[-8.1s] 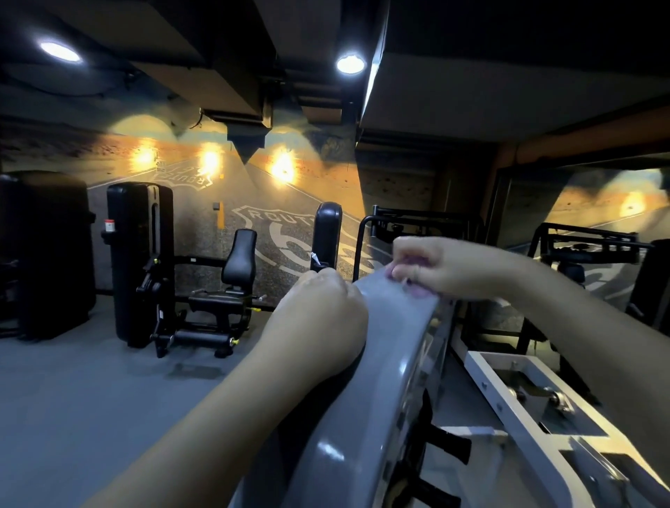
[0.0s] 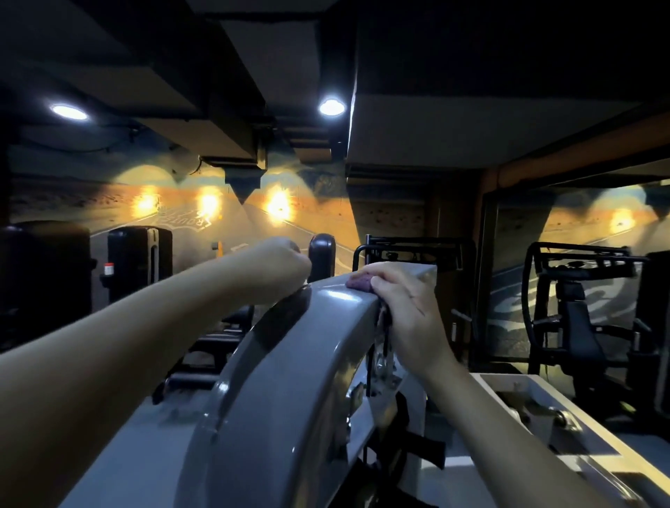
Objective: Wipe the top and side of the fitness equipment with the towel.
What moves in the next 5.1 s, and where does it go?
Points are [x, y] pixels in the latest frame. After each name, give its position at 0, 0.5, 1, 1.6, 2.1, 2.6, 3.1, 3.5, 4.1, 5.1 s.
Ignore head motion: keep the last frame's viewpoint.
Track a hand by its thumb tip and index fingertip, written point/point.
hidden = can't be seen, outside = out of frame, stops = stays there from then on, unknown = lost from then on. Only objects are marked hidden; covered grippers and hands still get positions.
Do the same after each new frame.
purple and grey towel: hidden hidden [283, 321] [228, 403] [234, 406] [251, 457] outside outside outside outside

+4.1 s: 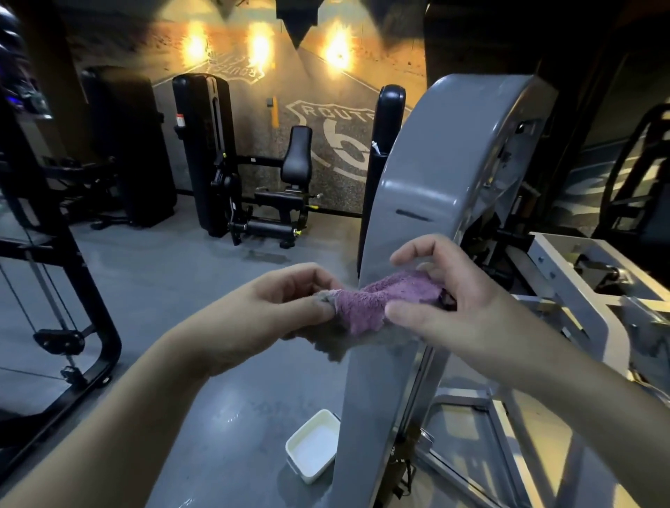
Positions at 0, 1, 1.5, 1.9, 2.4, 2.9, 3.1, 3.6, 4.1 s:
purple and grey towel: [368, 310] [392, 293] [297, 299] [260, 337] [254, 378] [248, 335] [262, 337] [313, 294] outside
left hand: [329, 310]/[338, 305] [357, 272]/[369, 270] [285, 262]/[312, 256] [247, 296]/[256, 293] [224, 335]/[223, 337] [189, 309]/[185, 317] [200, 300]/[198, 296] [273, 261]/[289, 254] outside
right hand: [386, 306]/[391, 273] [435, 268]/[437, 241] [373, 305]/[311, 362] [302, 328]/[296, 344] [290, 341]/[285, 369] [307, 318]/[304, 326] [325, 300]/[313, 298] [333, 304]/[329, 260] outside

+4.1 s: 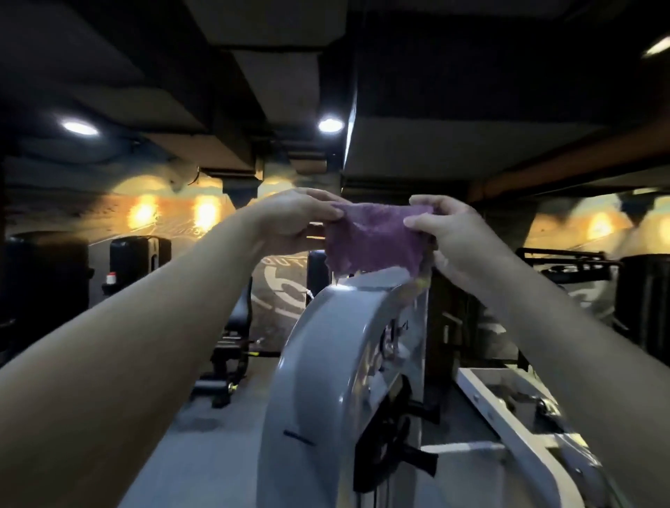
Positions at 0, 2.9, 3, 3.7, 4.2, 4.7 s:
purple and grey towel: [377, 239] [330, 282] [336, 289] [361, 281] [292, 367] [309, 344]
left hand: [340, 217]/[353, 215] [259, 311]/[265, 323] [246, 346]/[249, 358] [280, 470]/[258, 455] [282, 476]/[258, 457] [244, 492]/[258, 462]
right hand: [404, 221]/[406, 200] [296, 300]/[294, 296] [280, 331]/[279, 315] [334, 257]/[335, 275] [272, 445]/[258, 397] [260, 405]/[265, 352]

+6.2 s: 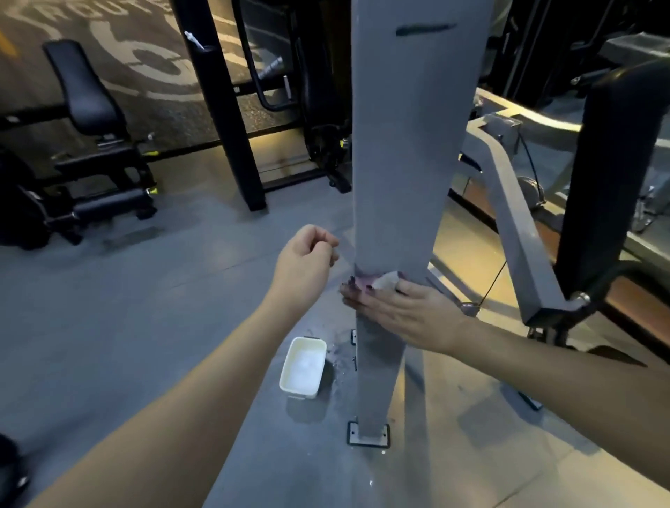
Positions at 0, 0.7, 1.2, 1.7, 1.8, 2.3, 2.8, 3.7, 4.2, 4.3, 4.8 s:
purple and grey towel: [377, 284] [424, 221] [406, 268] [390, 339] [393, 328] [367, 315] [352, 235] [370, 316] [313, 303] [292, 288] [250, 265]
left hand: [320, 251]/[333, 247] [347, 240]/[349, 243] [345, 235]/[345, 237] [348, 235]/[343, 232] [349, 236]/[344, 231] [331, 210]/[346, 199] [309, 155]/[337, 122] [319, 167]/[350, 115] [299, 203]/[318, 206] [301, 220]/[314, 228] [257, 259]/[258, 256]
right hand: [387, 304]/[352, 295] [400, 233]/[443, 203] [394, 252]/[447, 255] [401, 338]/[419, 333] [404, 324]/[424, 322] [383, 310]/[394, 296] [352, 232]/[389, 216] [384, 311]/[383, 297] [320, 308]/[319, 301] [300, 294]/[304, 284] [258, 270]/[258, 273]

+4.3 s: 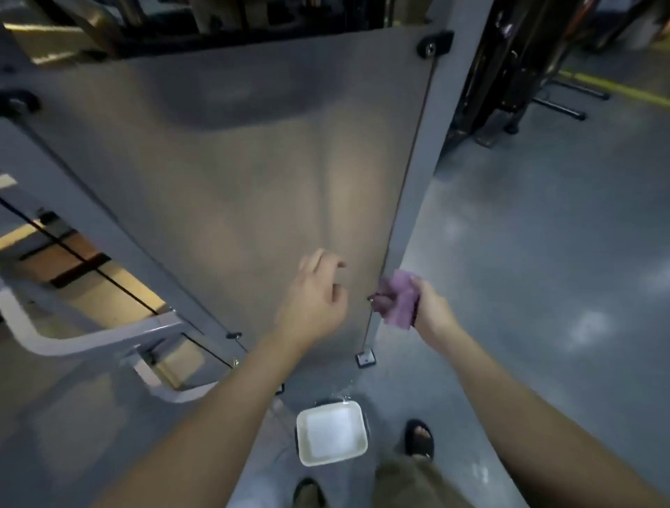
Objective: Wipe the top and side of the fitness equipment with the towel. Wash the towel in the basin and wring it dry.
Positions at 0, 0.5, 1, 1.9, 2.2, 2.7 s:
purple and grey towel: [398, 300] [376, 394] [360, 398] [332, 428] stops
left hand: [330, 285]/[340, 265] [369, 377]/[361, 383] [337, 373]/[351, 385] [321, 432]/[324, 433] [327, 429]/[327, 434] [327, 420]/[335, 428]
right hand: [409, 278]/[393, 281] [379, 375]/[390, 363] [383, 386]/[377, 388] [345, 431]/[344, 430] [337, 424]/[344, 424] [329, 418]/[331, 432]

